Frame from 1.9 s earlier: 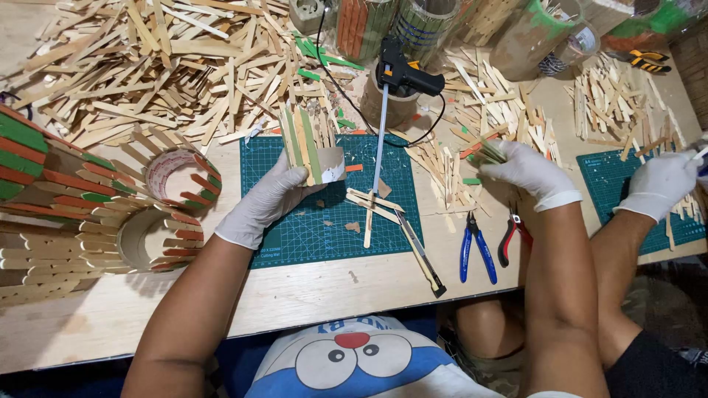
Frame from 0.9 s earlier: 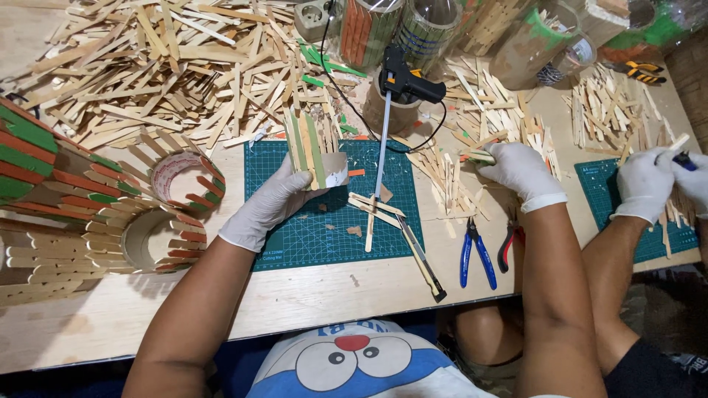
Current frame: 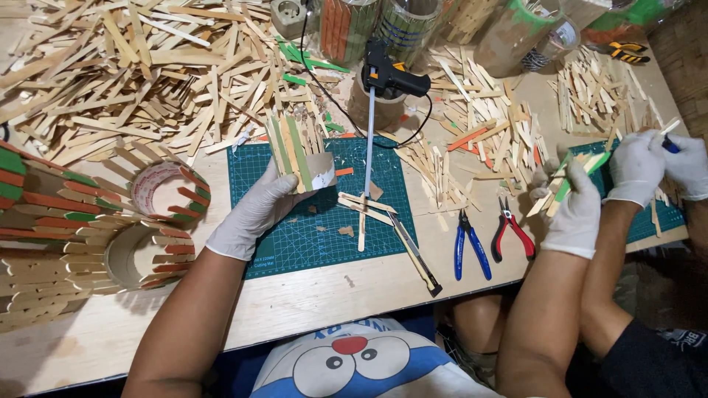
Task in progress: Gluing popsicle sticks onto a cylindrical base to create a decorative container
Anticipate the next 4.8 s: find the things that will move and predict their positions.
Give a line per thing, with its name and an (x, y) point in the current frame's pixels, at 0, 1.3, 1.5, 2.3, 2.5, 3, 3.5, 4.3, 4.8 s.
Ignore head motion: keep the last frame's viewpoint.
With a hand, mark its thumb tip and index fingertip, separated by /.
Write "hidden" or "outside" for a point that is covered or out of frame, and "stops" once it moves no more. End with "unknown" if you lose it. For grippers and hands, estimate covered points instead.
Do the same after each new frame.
bunch of green and plain popsicle sticks: (566, 182) hidden hidden (503, 30) (464, 118) (463, 113) (445, 103) (481, 114) (489, 117)
left hand: (296, 183)/(300, 140) (296, 177)/(284, 137) (301, 180)/(293, 138) (293, 181)/(294, 140) (293, 177)/(285, 135) stops

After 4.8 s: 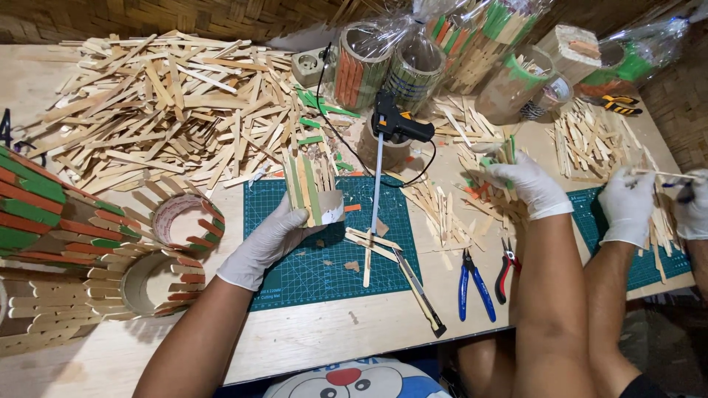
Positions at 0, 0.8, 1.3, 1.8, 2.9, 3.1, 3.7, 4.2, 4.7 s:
bunch of green and plain popsicle sticks: (496, 161) (446, 138) (518, 158) (455, 126) (520, 168) (506, 147) (488, 146) (498, 173) (408, 234)
right hand: (483, 173)/(475, 151) (439, 157)/(441, 146) (512, 152)/(508, 133) (455, 140)/(456, 124) (503, 158)/(504, 146) (492, 159)/(495, 135) (477, 154)/(485, 151) (484, 193)/(489, 184) (409, 249)/(405, 238)

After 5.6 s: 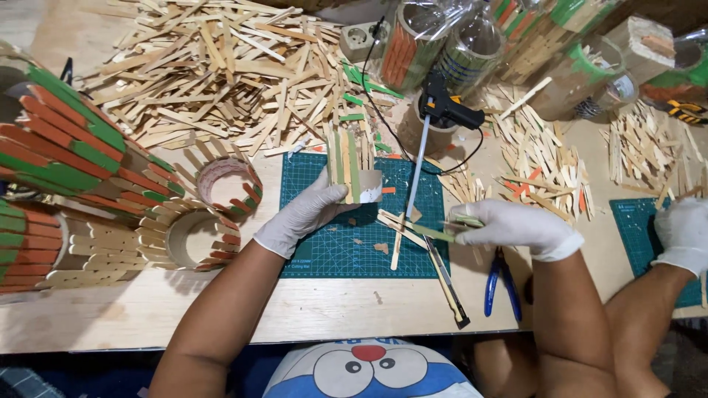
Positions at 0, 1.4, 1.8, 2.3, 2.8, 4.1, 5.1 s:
bunch of green and plain popsicle sticks: (451, 226) (556, 142) (522, 98) (532, 109) (524, 129) (537, 108) (513, 112)
left hand: (351, 186)/(346, 148) (339, 182)/(340, 148) stops
right hand: (462, 240)/(442, 221) (535, 160)/(546, 138) (505, 113)/(519, 104) (519, 125)/(525, 116) (512, 139)/(517, 131) (518, 125)/(529, 110) (506, 126)/(511, 117)

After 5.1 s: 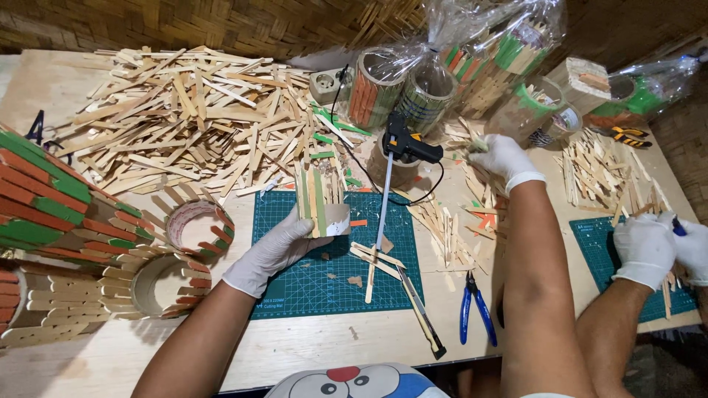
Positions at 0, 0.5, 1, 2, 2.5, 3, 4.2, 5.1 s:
bunch of green and plain popsicle sticks: (476, 146) (573, 190) (507, 276) (464, 259) (460, 232) (464, 261) (437, 277) (437, 277)
left hand: (315, 220)/(315, 186) (312, 228)/(323, 195) (318, 227)/(328, 192) (317, 223)/(314, 186) (315, 225)/(315, 189) (304, 233)/(318, 195) (314, 223)/(315, 187) (311, 225)/(312, 190)
right hand: (470, 158)/(475, 150) (572, 169)/(559, 157) (495, 282)/(489, 270) (451, 280)/(469, 234) (449, 241)/(463, 229) (461, 248)/(450, 236) (453, 203)/(448, 194) (449, 197)/(446, 191)

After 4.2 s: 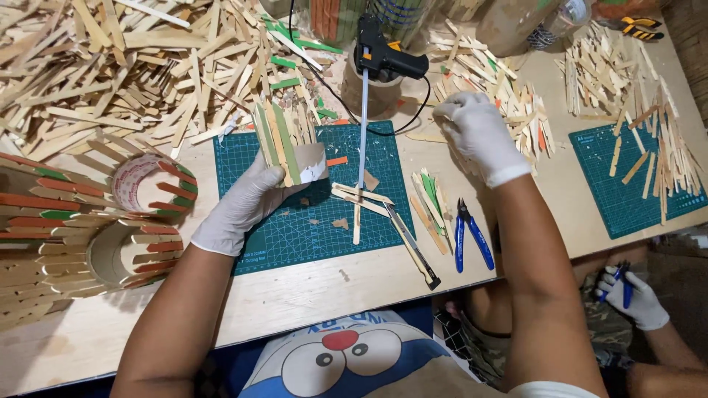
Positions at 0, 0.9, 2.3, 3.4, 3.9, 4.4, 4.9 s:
cardboard ring partly covered with green and plain sticks: (291, 148) (288, 147) (288, 147) (313, 149) (295, 151) (283, 150) (286, 150)
left hand: (284, 168)/(282, 125) (281, 170)/(279, 127) (283, 169)/(281, 125) (299, 178)/(308, 130) (287, 178)/(291, 130) (274, 178)/(281, 129) (284, 170)/(278, 124)
right hand: (442, 129)/(436, 119) (438, 122)/(434, 116) (456, 111)/(455, 98) (473, 126)/(483, 115) (454, 117)/(453, 102) (445, 115)/(447, 102) (458, 101)/(448, 96)

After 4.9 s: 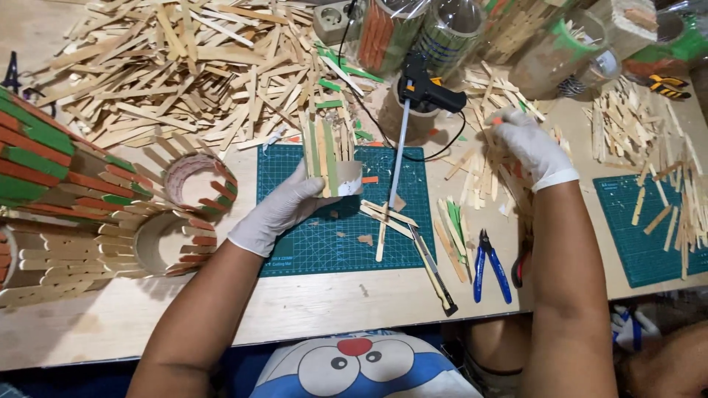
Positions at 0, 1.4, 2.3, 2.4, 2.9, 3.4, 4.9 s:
right hand: (494, 134)/(484, 128) (464, 154)/(457, 146) (515, 123)/(506, 118) (510, 127)/(505, 121) (503, 124)/(504, 114) (528, 91)/(531, 87) (542, 117)/(542, 106)

